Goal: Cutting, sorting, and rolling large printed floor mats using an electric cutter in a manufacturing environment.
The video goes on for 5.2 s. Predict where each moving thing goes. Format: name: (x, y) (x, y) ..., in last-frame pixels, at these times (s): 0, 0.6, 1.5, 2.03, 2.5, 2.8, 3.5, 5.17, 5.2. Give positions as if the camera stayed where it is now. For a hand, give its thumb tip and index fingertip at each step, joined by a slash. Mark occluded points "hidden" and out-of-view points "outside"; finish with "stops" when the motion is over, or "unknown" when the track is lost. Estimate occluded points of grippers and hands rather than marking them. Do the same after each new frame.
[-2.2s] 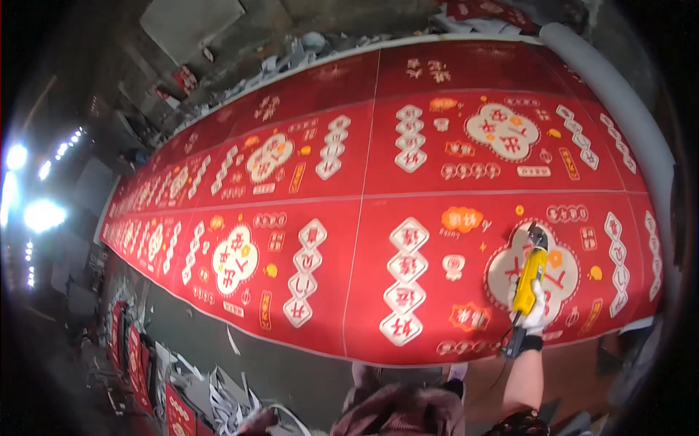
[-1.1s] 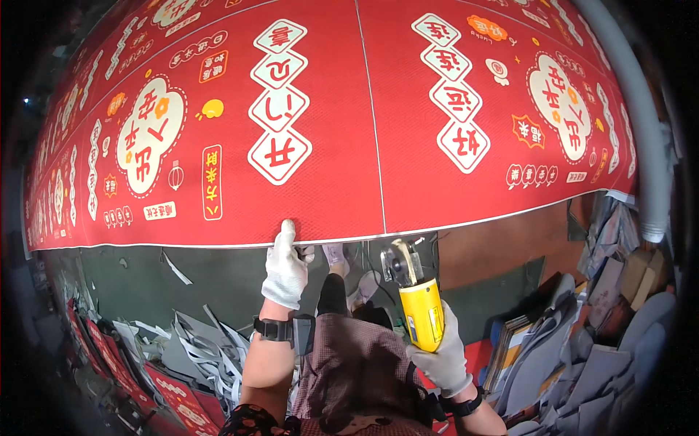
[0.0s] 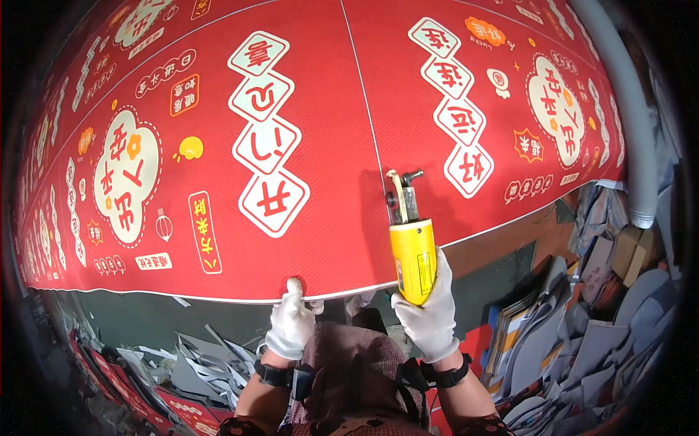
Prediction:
yellow electric rotary cutter: (412, 249) (391, 135) (361, 20) outside outside outside (341, 426) (104, 320) (103, 319)
left hand: (297, 284)/(307, 288) (283, 292)/(303, 297) (222, 84)/(198, 75) (224, 90)/(201, 82) (234, 89)/(207, 80) (244, 82)/(213, 76) (124, 280)/(120, 271) (63, 247)/(56, 239) (63, 247)/(56, 239)
right hand: (401, 296)/(437, 251) (382, 186)/(416, 143) (352, 49)/(382, 27) outside outside outside outside/(319, 418) (105, 337)/(105, 324) (105, 336)/(104, 323)

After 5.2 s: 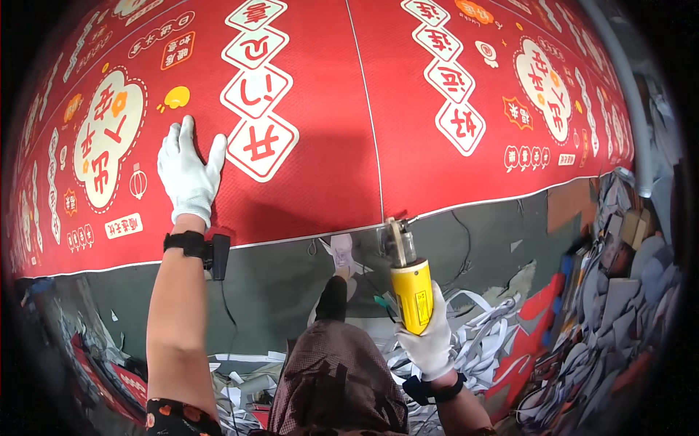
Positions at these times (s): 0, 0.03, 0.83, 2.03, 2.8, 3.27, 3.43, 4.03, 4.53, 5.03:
yellow electric rotary cutter: (411, 286) (410, 284) (407, 227) (369, 20) outside outside outside (330, 249) (151, 337) (85, 342)
left hand: (220, 140)/(188, 120) (219, 139)/(188, 119) (221, 143)/(190, 120) (231, 2)/outside (238, 9)/outside (246, 8)/outside (244, 10)/(225, 1) (183, 86)/(185, 65) (86, 285)/(80, 274) (59, 277)/(50, 266)
right hand: (402, 325)/(435, 285) (401, 323)/(434, 284) (392, 276)/(435, 229) (357, 48)/(389, 28) outside outside outside (225, 367)/(290, 277) (150, 369)/(162, 332) (88, 365)/(92, 340)

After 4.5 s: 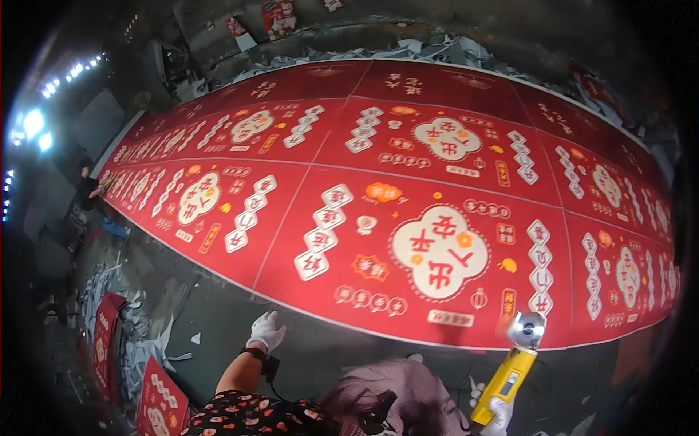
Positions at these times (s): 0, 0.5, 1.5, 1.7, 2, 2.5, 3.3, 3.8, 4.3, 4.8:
yellow electric rotary cutter: (508, 374) (336, 383) (251, 329) (252, 324) (255, 301) (277, 253) (309, 190) (324, 157) (331, 129) (303, 208)
left hand: (285, 326)/(276, 311) (229, 288)/(221, 269) unknown
right hand: (502, 391)/(491, 380) (309, 403)/(341, 384) (232, 341)/(259, 333) (233, 338)/(259, 329) (236, 316)/(262, 306) (259, 272)/(286, 263) (293, 206)/(316, 198) (311, 170)/(333, 162) (320, 140)/(332, 134) (288, 221)/(303, 218)

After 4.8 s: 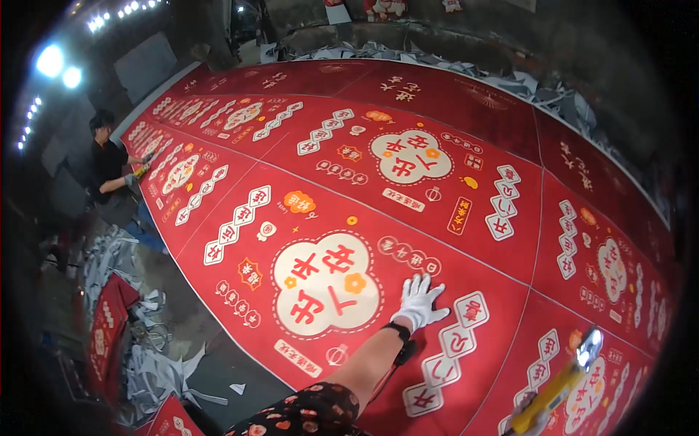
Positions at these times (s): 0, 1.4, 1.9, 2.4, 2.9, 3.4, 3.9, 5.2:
yellow electric rotary cutter: (555, 390) (230, 402) (171, 294) (168, 293) (168, 285) (180, 262) (211, 228) (279, 151)
left hand: (442, 310)/(436, 281) (167, 256)/(162, 241) (191, 215)/(190, 205) unknown
right hand: (542, 409)/(541, 392) (216, 401)/(234, 396) (153, 306)/(175, 302) (153, 301)/(168, 300) (154, 291)/(167, 291) (166, 271)/(182, 270) (195, 240)/(215, 237) (263, 163)/(284, 158)

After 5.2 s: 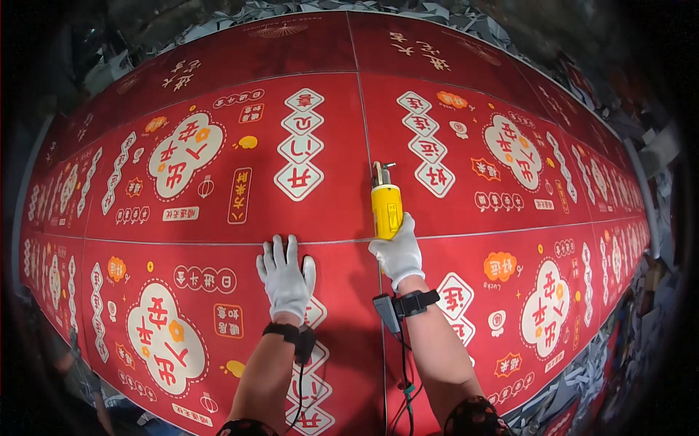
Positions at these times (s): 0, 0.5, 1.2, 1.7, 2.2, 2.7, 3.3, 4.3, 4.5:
yellow electric rotary cutter: (386, 206) (407, 172) outside hidden (600, 409) (595, 322) hidden hidden hidden
red printed floor mat: hidden hidden (640, 255) (640, 255) (640, 255) (640, 255) (640, 255) (660, 236) (651, 231)
left hand: (307, 260)/(288, 238) (308, 262)/(284, 242) outside/(508, 424) (520, 377)/(519, 371) (565, 348)/(564, 343) (602, 285)/(607, 267) (609, 273)/(613, 262) (615, 273)/(613, 266) (618, 273)/(614, 268)
right hand: (376, 243)/(401, 215) (394, 203)/(409, 178) unknown

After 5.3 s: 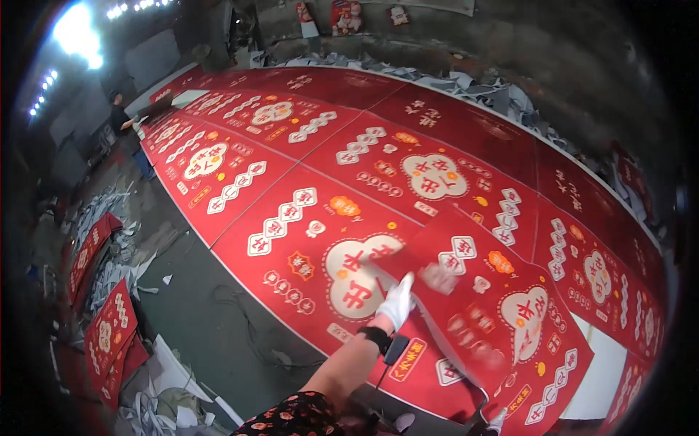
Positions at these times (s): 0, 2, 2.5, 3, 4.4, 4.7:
red printed floor mat: (518, 322) (436, 279) stops
red printed floor mat: (597, 276) (597, 276) (597, 276) (606, 291) (610, 384) (610, 384)
left hand: (411, 280)/(409, 288) (472, 363)/(470, 368) (582, 331)/(574, 336) (583, 319)/(583, 323) (555, 384)/(554, 380) (598, 359)/(591, 360)
right hand: (507, 409)/(498, 408) outside outside unknown

